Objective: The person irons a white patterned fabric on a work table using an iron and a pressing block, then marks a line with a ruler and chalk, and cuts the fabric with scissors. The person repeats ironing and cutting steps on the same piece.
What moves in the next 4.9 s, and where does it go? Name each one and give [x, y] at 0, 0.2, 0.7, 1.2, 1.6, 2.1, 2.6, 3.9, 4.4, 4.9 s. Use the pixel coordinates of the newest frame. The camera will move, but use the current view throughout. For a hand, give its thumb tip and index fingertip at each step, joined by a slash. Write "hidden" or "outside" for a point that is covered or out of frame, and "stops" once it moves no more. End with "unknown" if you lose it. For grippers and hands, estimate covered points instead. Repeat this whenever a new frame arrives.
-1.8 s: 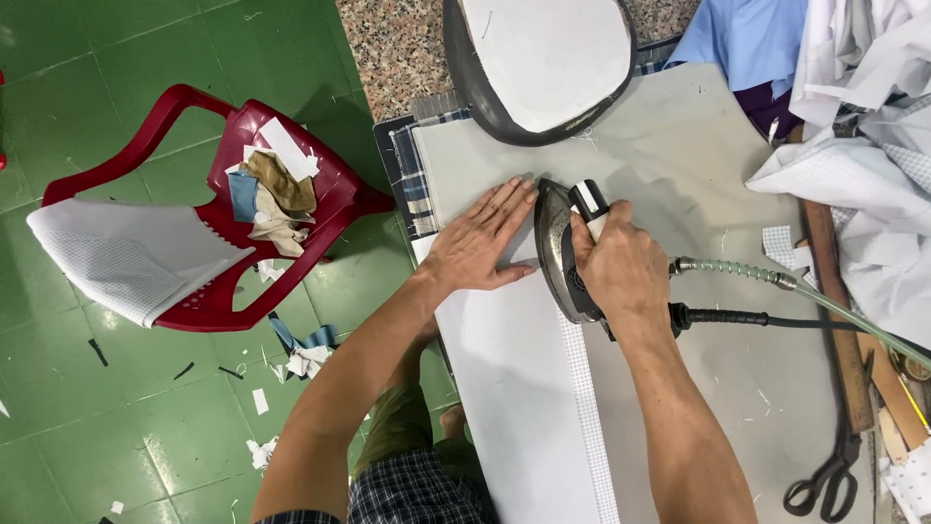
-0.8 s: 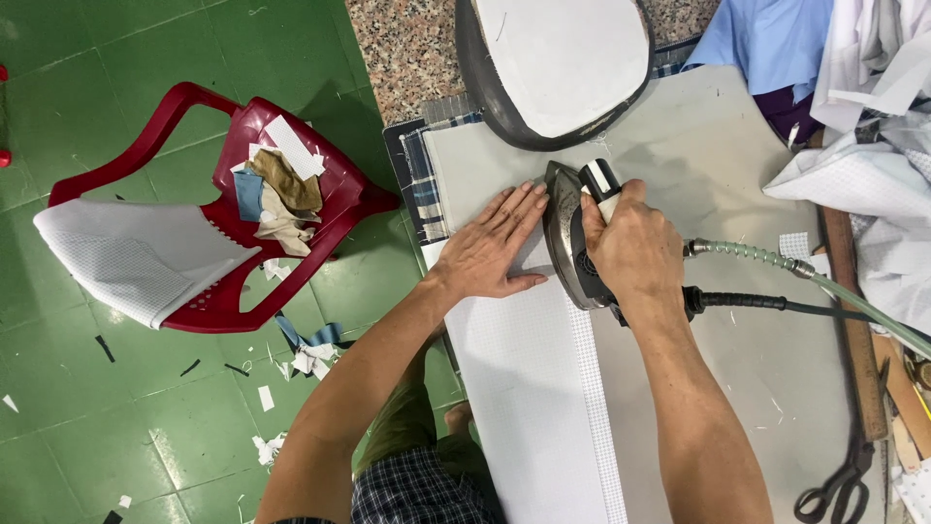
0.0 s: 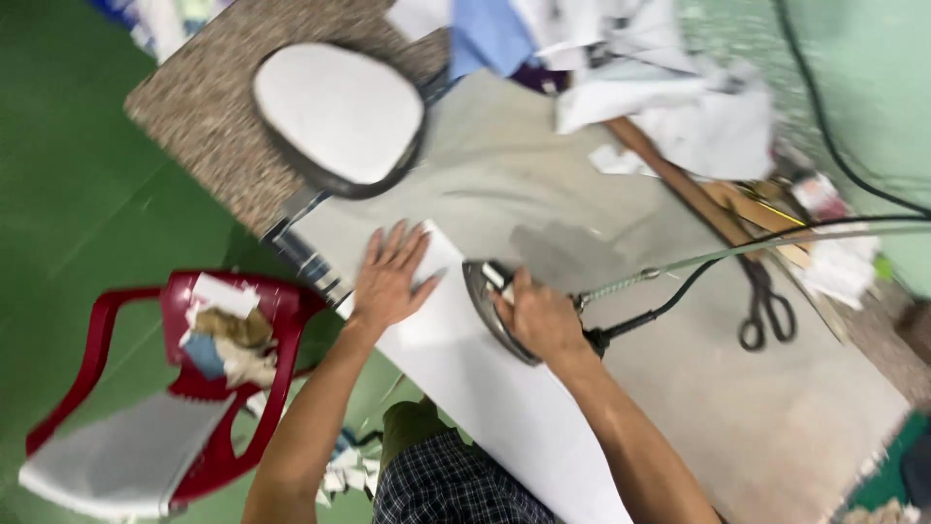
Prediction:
steam iron: [506, 313] [578, 366] [751, 443] [763, 454] [762, 447] [750, 431] [605, 439] outside [806, 520] [788, 493]
black pressing block: hidden outside outside outside [595, 407] [505, 311] [509, 309] outside outside outside
left hand: [440, 279]/[431, 234] [441, 279]/[435, 235] [621, 465]/[627, 420] outside [583, 390]/[598, 379] [480, 328]/[518, 294] [484, 315]/[523, 288] outside outside outside
right hand: [491, 295]/[519, 283] [566, 354]/[587, 346] [742, 425]/[766, 418] [753, 422]/[779, 424] [757, 487]/[811, 452] [755, 417]/[767, 388] [595, 432]/[603, 397] outside outside/[839, 479] [800, 482]/[798, 467]

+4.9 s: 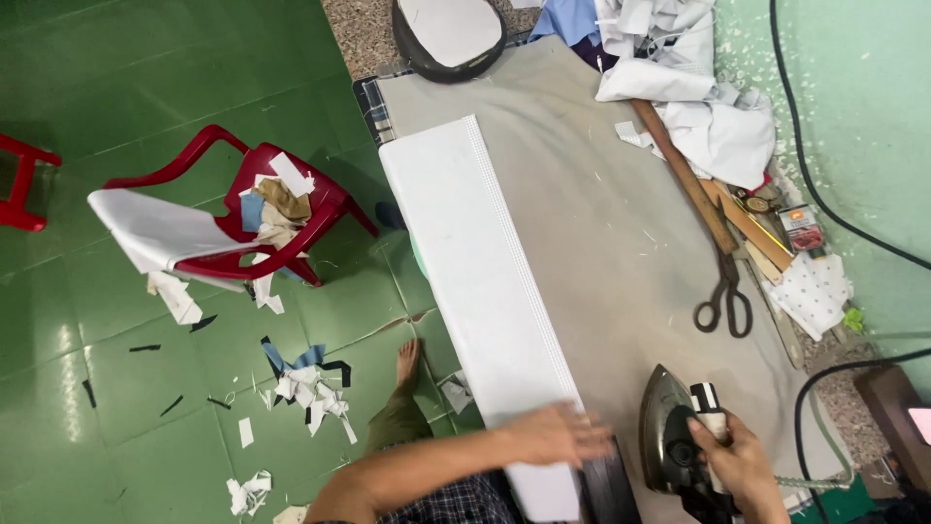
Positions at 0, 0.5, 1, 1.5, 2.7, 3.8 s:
steam iron: [681, 437] [547, 264] [499, 222] [624, 343] [679, 413] [589, 342]
black pressing block: [608, 480] [608, 471] [609, 462] [609, 453] [612, 499] [521, 184]
left hand: [573, 473]/[612, 452] [464, 190]/[465, 153] [464, 167]/[473, 136] [495, 271]/[516, 244] [580, 513]/[630, 507] [492, 193]/[535, 187]
right hand: [693, 421]/[699, 420] [553, 247]/[580, 241] [498, 207]/[525, 207] [629, 317]/[658, 324] [691, 381]/[709, 407] [590, 334]/[616, 341]

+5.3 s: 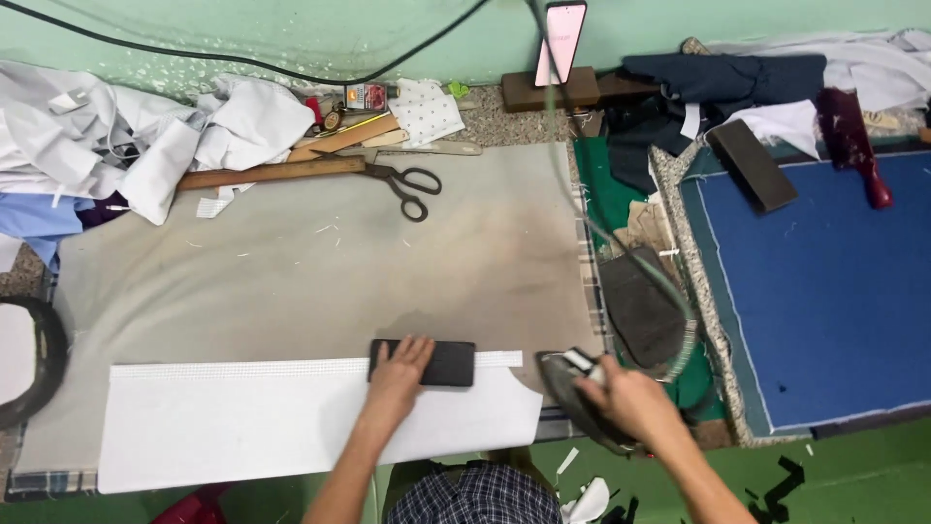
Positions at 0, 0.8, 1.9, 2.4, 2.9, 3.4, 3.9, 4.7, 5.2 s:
steam iron: [589, 399] [641, 302] [603, 319] stops
black pressing block: [423, 362] [482, 365] [461, 369] [460, 371] [448, 370] [171, 293] [69, 268] stops
white patterned fabric panel: [313, 419] [313, 419] [313, 419] [313, 419] [313, 419] [313, 419] [331, 413] [301, 433] [269, 241]
left hand: [404, 385]/[433, 342] [465, 382]/[493, 342] [475, 378]/[493, 341] [471, 380]/[492, 341] [467, 386]/[485, 344] [194, 323]/[176, 276] [190, 376]/[179, 344] [67, 406]/[88, 388] outside
right hand: [580, 382]/[599, 379] [667, 338]/[678, 303] [513, 381]/[511, 359] [512, 381]/[510, 359] [507, 378]/[506, 354] [505, 403]/[516, 383] [474, 385]/[480, 366] [502, 390]/[479, 397] [550, 215]/[544, 202]

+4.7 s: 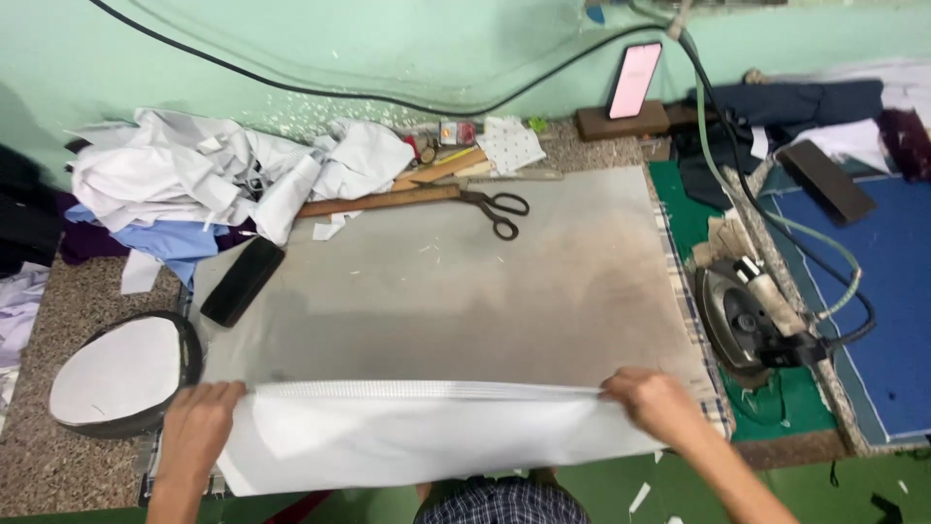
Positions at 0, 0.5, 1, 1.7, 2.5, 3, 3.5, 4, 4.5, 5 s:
white patterned fabric panel: [429, 432] [442, 241] [453, 295] [458, 335] stops
left hand: [226, 403]/[244, 387] [188, 242]/[182, 215] [300, 388]/[293, 357] [313, 431]/[295, 404] [358, 388]/[326, 366] [378, 391]/[347, 367] [382, 387]/[351, 363] [386, 384]/[357, 365] [441, 393]/[411, 365] [478, 414]/[444, 384]
right hand: [626, 388]/[602, 396] [693, 211]/[686, 200] [607, 361]/[610, 343] [614, 410]/[619, 388] [600, 382]/[609, 361] [581, 381]/[589, 359] [575, 380]/[581, 359] [561, 375]/[565, 362] [738, 342]/[779, 320] [754, 298]/[772, 279]

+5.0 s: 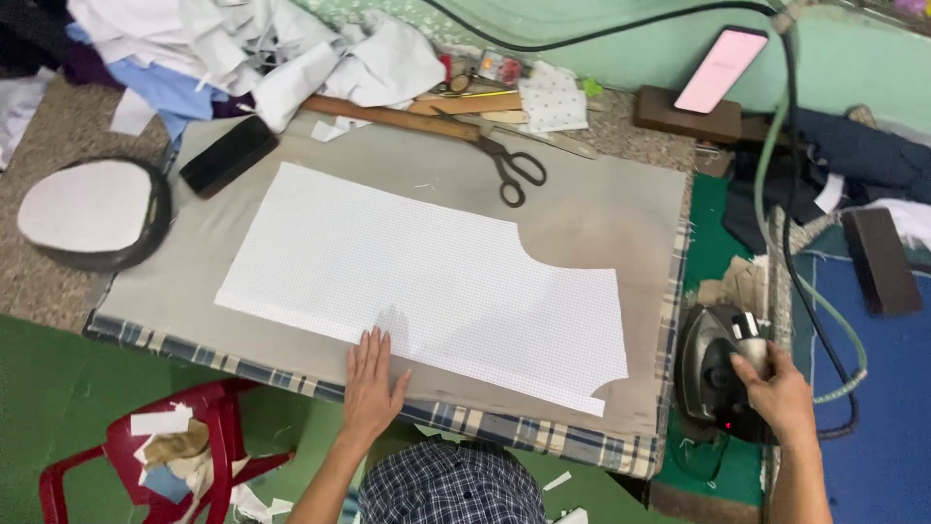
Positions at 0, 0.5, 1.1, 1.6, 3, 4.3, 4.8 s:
steam iron: [724, 373] [627, 358] [313, 260] [307, 203] [577, 290] [481, 323] [654, 365]
left hand: [408, 372]/[386, 333] [370, 323]/[349, 284] [277, 257]/[252, 230] [287, 239]/[260, 209] [490, 216]/[491, 183] [397, 260]/[382, 231] [404, 268]/[386, 229]
right hand: [736, 359]/[767, 346] [627, 341]/[666, 353] [290, 254]/[321, 239] [280, 176]/[315, 181] [576, 262]/[601, 281] [455, 300]/[481, 313] [663, 329]/[681, 353]

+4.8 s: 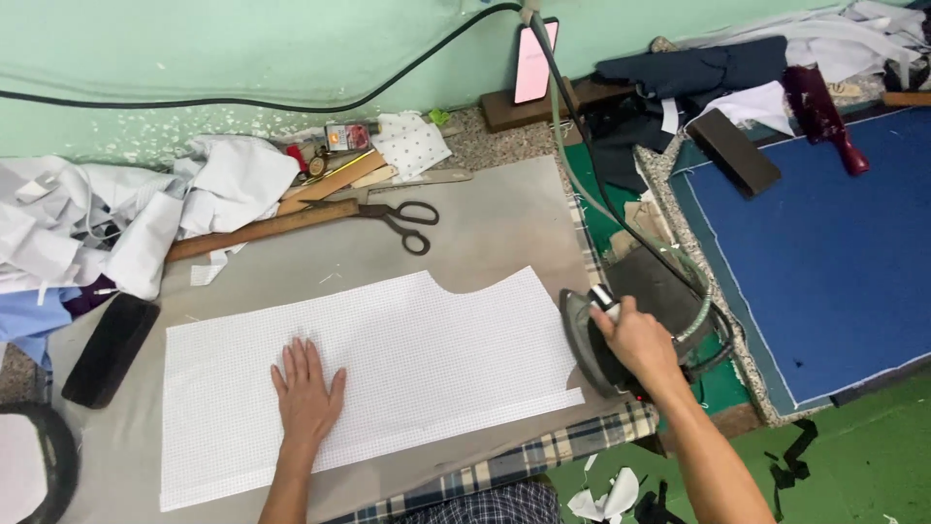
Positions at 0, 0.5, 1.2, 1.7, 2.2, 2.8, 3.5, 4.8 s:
steam iron: [604, 342] [666, 306] [649, 303] [649, 303] [649, 303] [662, 300] [541, 329] [221, 441]
black pressing block: [111, 349] [111, 349] [111, 349] [116, 342] [151, 363] [543, 394] [417, 372] [161, 509]
left hand: [342, 370]/[306, 342] [518, 380]/[497, 333] [362, 412]/[328, 380] [132, 366]/[72, 358] [171, 384]/[128, 366] [545, 425]/[549, 382] [435, 395]/[416, 364] outside/[131, 513]
right hand: [594, 310]/[619, 320] [667, 292]/[697, 269] [474, 395]/[481, 356] [466, 433]/[480, 400] [571, 399]/[588, 376] [685, 323]/[698, 285] [524, 320]/[538, 295] [177, 460]/[194, 422]

